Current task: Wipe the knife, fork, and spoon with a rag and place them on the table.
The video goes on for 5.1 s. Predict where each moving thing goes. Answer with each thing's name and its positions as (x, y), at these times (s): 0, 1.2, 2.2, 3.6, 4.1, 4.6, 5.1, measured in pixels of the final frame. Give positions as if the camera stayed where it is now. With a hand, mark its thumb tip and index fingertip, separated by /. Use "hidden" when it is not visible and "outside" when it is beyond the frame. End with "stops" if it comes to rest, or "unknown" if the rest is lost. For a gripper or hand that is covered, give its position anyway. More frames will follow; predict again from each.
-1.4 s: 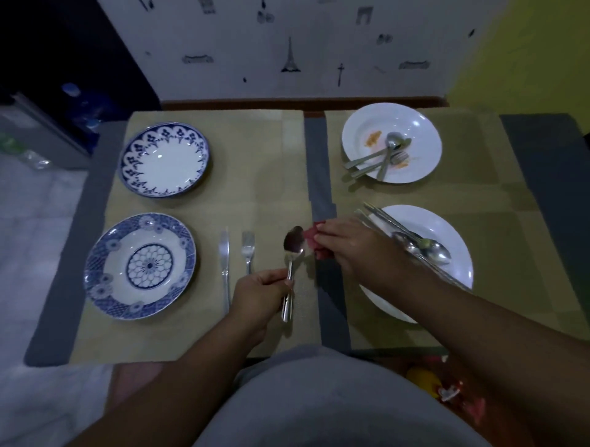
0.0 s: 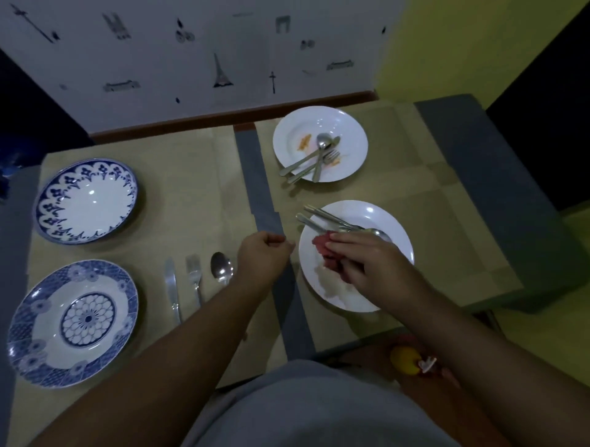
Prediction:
red rag: (325, 249) (343, 242) (345, 249) (342, 239) (337, 241) (356, 222) (351, 240)
metal table knife: (318, 229) (306, 278) (327, 283) (327, 285) (320, 287) (327, 279) (310, 244)
left hand: (291, 241)/(286, 238) (278, 302)/(296, 297) (310, 319)/(323, 313) (321, 302)/(332, 295) (325, 305)/(323, 298) (325, 303)/(326, 297) (312, 266)/(318, 268)
right hand: (342, 259)/(326, 242) (357, 247)/(342, 226) (352, 252)/(341, 250) (353, 249)/(339, 248) (354, 253)/(335, 241) (369, 226)/(352, 225) (360, 234)/(342, 222)

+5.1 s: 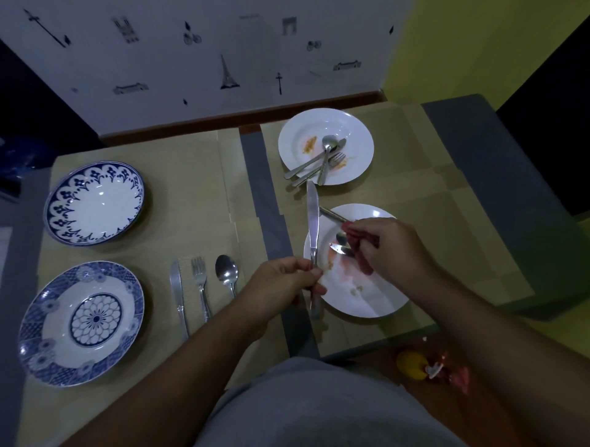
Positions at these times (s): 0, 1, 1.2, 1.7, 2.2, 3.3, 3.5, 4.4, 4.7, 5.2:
red rag: (355, 244) (314, 251) (293, 250) (254, 246) (228, 238) (195, 203) (193, 204) (276, 209) (368, 234) (396, 241)
metal table knife: (313, 249) (274, 255) (246, 249) (199, 207) (202, 207) (167, 203) stops
metal fork: (334, 218) (334, 218) (334, 218) (334, 218) (334, 218) (334, 218) (334, 218) (334, 218) (334, 218) (350, 228)
left hand: (316, 271)/(321, 274) (270, 233)/(265, 232) (244, 225)/(239, 223) (192, 191)/(192, 186) (190, 195)/(195, 194) (200, 226)/(178, 205) (197, 226)/(176, 205) (279, 232)/(264, 196) (337, 244)/(325, 212) (324, 213)/(331, 208)
right hand: (364, 239)/(346, 226) (318, 242)/(301, 238) (298, 247)/(277, 240) (266, 249)/(236, 228) (239, 240)/(214, 225) (201, 214)/(195, 206) (197, 212)/(193, 206) (288, 222)/(272, 202) (375, 248)/(365, 218) (403, 257)/(394, 226)

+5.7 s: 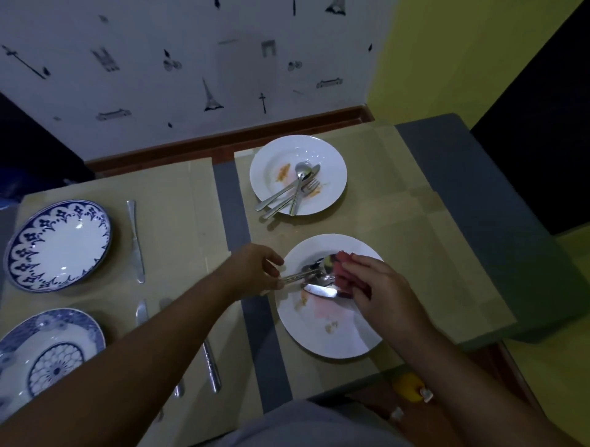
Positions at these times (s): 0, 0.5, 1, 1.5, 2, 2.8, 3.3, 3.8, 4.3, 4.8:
red rag: (343, 271) (315, 281) (298, 294) (272, 309) (267, 304) (304, 304) (324, 277) (303, 300) (308, 281) (327, 257)
metal fork: (297, 277) (288, 302) (260, 325) (244, 345) (259, 350) (296, 330) (306, 327) (298, 334) (294, 312) (304, 316)
left hand: (283, 284)/(284, 263) (283, 318)/(277, 305) (253, 341)/(254, 331) (236, 368)/(245, 358) (253, 363)/(261, 354) (298, 330)/(308, 322) (305, 333)/(311, 324) (300, 327)/(305, 322) (291, 313)/(301, 313) (307, 314)/(313, 319)
right hand: (352, 287)/(340, 257) (321, 296)/(313, 266) (309, 308)/(295, 274) (286, 321)/(267, 294) (288, 312)/(268, 303) (325, 311)/(301, 294) (342, 284)/(322, 274) (323, 307)/(298, 293) (329, 292)/(308, 271) (345, 267)/(323, 246)

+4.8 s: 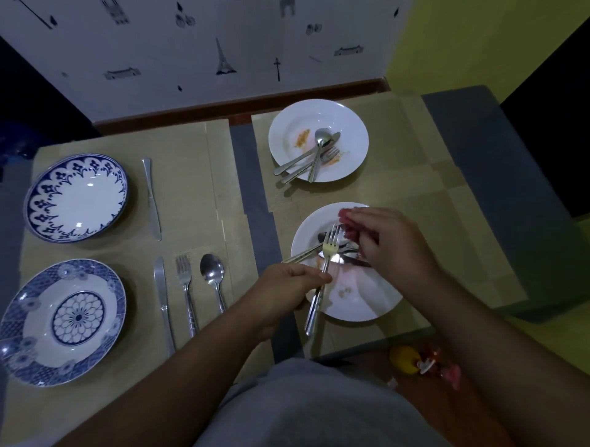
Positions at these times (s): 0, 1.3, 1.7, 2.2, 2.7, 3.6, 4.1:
red rag: (348, 222) (300, 256) (284, 256) (234, 235) (200, 204) (198, 210) (181, 199)
metal fork: (322, 278) (269, 247) (259, 240) (206, 218) (190, 202) (163, 185) (149, 180)
left hand: (327, 275)/(332, 280) (281, 228)/(283, 240) (268, 229)/(271, 231) (209, 207)/(207, 203) (197, 196)/(195, 193) (204, 220)/(188, 195) (190, 216)/(175, 188)
right hand: (366, 233)/(345, 210) (317, 263)/(296, 243) (302, 262)/(281, 245) (247, 238)/(228, 228) (207, 208)/(198, 200) (198, 216)/(195, 206) (187, 208)/(175, 194)

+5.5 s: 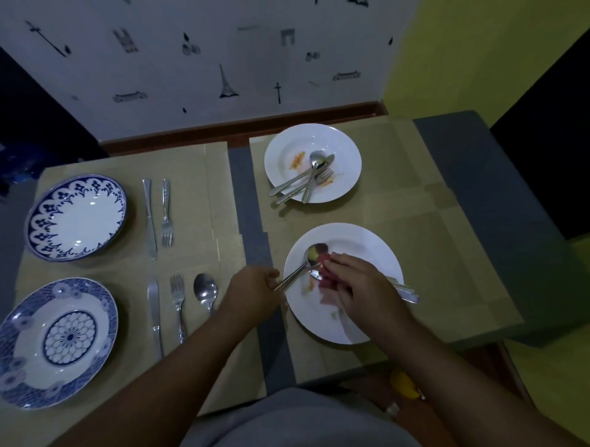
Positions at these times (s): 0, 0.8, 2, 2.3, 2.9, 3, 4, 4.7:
red rag: (326, 272) (313, 270) (311, 260) (308, 257) (322, 250) (324, 251) (279, 273) (208, 227)
metal spoon: (299, 269) (310, 295) (303, 298) (301, 299) (297, 286) (298, 284) (268, 283) (197, 221)
left hand: (285, 288)/(281, 276) (303, 327)/(314, 310) (300, 304)/(310, 300) (296, 307)/(307, 303) (294, 293)/(307, 297) (301, 292)/(310, 296) (264, 266)/(260, 255) (188, 211)/(189, 207)
right hand: (336, 281)/(324, 258) (326, 288)/(314, 277) (321, 274)/(308, 264) (317, 269)/(307, 266) (331, 244)/(315, 233) (332, 246)/(316, 234) (285, 284)/(274, 272) (213, 235)/(204, 226)

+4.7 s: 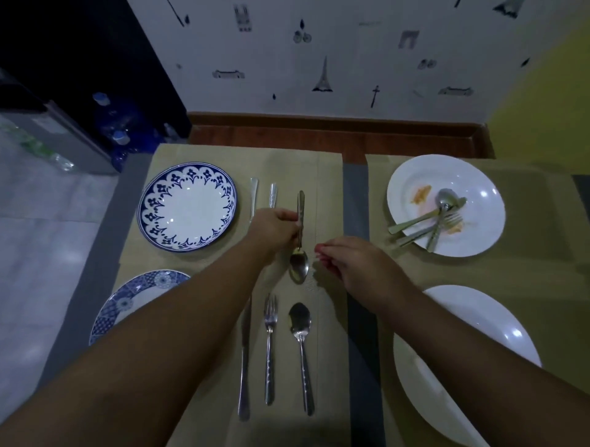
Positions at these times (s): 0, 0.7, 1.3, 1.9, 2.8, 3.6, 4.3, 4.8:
red rag: (322, 255) (317, 257) (309, 233) (305, 242) (467, 336) (551, 375) (524, 376) (540, 380)
metal spoon: (300, 238) (301, 233) (296, 213) stops
left hand: (297, 228)/(296, 222) (308, 288)/(311, 242) (298, 259)/(307, 221) (292, 267)/(280, 230) (429, 374)/(428, 318) (506, 386)/(520, 388) (494, 379)/(511, 379) (487, 379)/(490, 383)
right hand: (327, 266)/(317, 253) (324, 267)/(315, 252) (313, 243)/(308, 227) (308, 258)/(304, 241) (476, 351)/(468, 320) (578, 391)/(537, 367) (542, 389)/(514, 369) (551, 394)/(527, 366)

